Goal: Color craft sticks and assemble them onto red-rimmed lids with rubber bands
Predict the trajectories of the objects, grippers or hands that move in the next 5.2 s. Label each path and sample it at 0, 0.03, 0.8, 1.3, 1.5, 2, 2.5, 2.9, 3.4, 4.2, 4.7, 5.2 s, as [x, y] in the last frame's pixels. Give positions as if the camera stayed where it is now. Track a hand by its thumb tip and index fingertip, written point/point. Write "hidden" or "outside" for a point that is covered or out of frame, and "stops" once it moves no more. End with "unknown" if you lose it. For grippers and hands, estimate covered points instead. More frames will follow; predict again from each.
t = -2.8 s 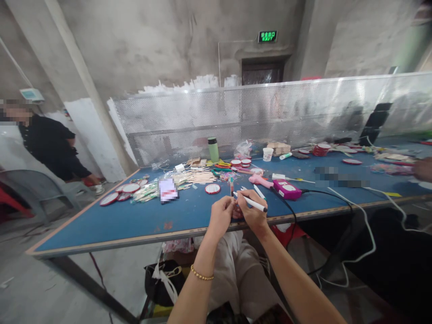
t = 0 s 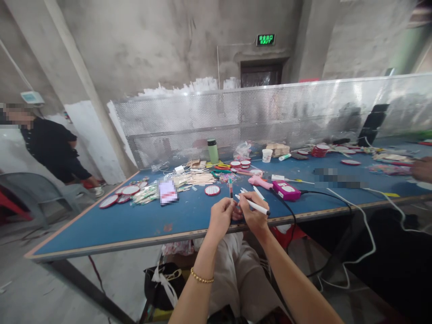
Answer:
white marker with dark end: [254, 205] [255, 205] [255, 204] [267, 204] [282, 198] [247, 200] [246, 202] [244, 206] [244, 203] hidden hidden hidden
left hand: [239, 201]/[238, 206] [239, 201]/[237, 206] [238, 202]/[237, 206] [238, 201]/[235, 204] [238, 201]/[236, 205] [238, 203]/[236, 205] [236, 203]/[235, 205] [236, 203]/[236, 205] [234, 203]/[230, 201] stops
right hand: [242, 195]/[239, 200] [242, 195]/[239, 199] [243, 194]/[240, 196] [254, 190]/[251, 190] [269, 185]/[265, 184] [240, 196]/[235, 195] [244, 200]/[236, 197] [238, 200]/[236, 201] [241, 199]/[240, 200] [244, 194]/[243, 193] [232, 200]/[234, 207] [232, 200]/[232, 205]

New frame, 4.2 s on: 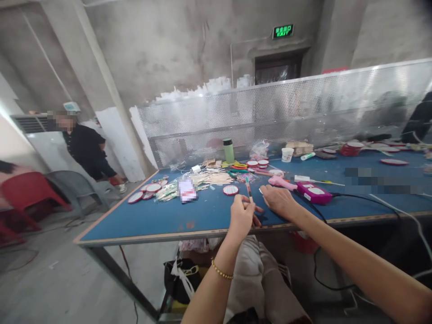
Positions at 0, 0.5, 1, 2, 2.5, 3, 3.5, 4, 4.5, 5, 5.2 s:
left hand: [256, 203]/[249, 201] [256, 198]/[248, 200] [257, 200]/[250, 200] [232, 198]/[235, 182] [234, 204]/[233, 189] [257, 219]/[250, 209] [266, 223]/[254, 208] [266, 225]/[255, 207] [256, 229]/[253, 204] [260, 238]/[255, 205] [261, 241]/[254, 205]
right hand: [265, 194]/[264, 193] [255, 200]/[256, 208] [254, 200]/[254, 206] [257, 202]/[257, 209] [255, 204]/[256, 208] [251, 202]/[253, 206] [251, 202]/[254, 206] [291, 182]/[296, 193] [328, 177]/[326, 183] [281, 178]/[283, 179] [283, 177]/[286, 180]

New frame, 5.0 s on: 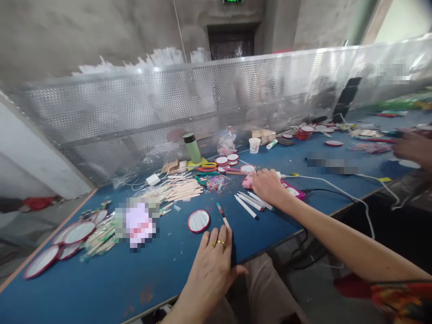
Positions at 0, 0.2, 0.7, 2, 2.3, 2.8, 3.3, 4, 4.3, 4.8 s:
pink hot glue gun: [251, 183] [250, 182] hidden [255, 210] [255, 212] [253, 211] stops

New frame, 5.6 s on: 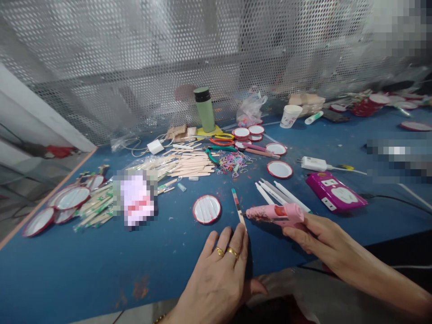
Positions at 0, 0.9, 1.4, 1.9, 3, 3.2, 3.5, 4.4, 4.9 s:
pink hot glue gun: [279, 214] [283, 220] [285, 223] [286, 227] [284, 171] [282, 167] [281, 168] [287, 170] [287, 170]
left hand: [263, 284]/[249, 233] [270, 290]/[248, 232] [270, 290]/[249, 231] [270, 289]/[249, 232] [265, 290]/[248, 233] [262, 289]/[249, 234] [264, 288]/[248, 233] [209, 225]/[199, 194] [211, 226]/[207, 204]
right hand: [280, 227]/[273, 231] [283, 231]/[263, 217] [285, 235]/[272, 219] [289, 239]/[275, 222] [293, 177]/[294, 182] [296, 172]/[294, 176] [293, 172]/[293, 175] [253, 218]/[249, 221] [271, 217]/[261, 212]

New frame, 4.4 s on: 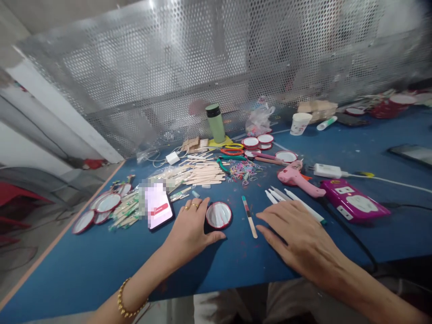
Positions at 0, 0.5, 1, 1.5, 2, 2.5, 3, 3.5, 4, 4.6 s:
round red-rimmed lid: [219, 215] [224, 217] [259, 240] [260, 245] [255, 236] stops
left hand: [221, 230]/[212, 201] [223, 230]/[219, 209] [255, 256]/[251, 225] [271, 274]/[251, 228] [258, 255]/[246, 223] [259, 251]/[247, 220] [258, 252]/[247, 220] [260, 250]/[247, 219] stops
right hand: [261, 223]/[258, 226] [279, 222]/[269, 217] [265, 263]/[259, 225] [268, 266]/[260, 232] [263, 253]/[256, 224] [262, 247]/[257, 223] stops

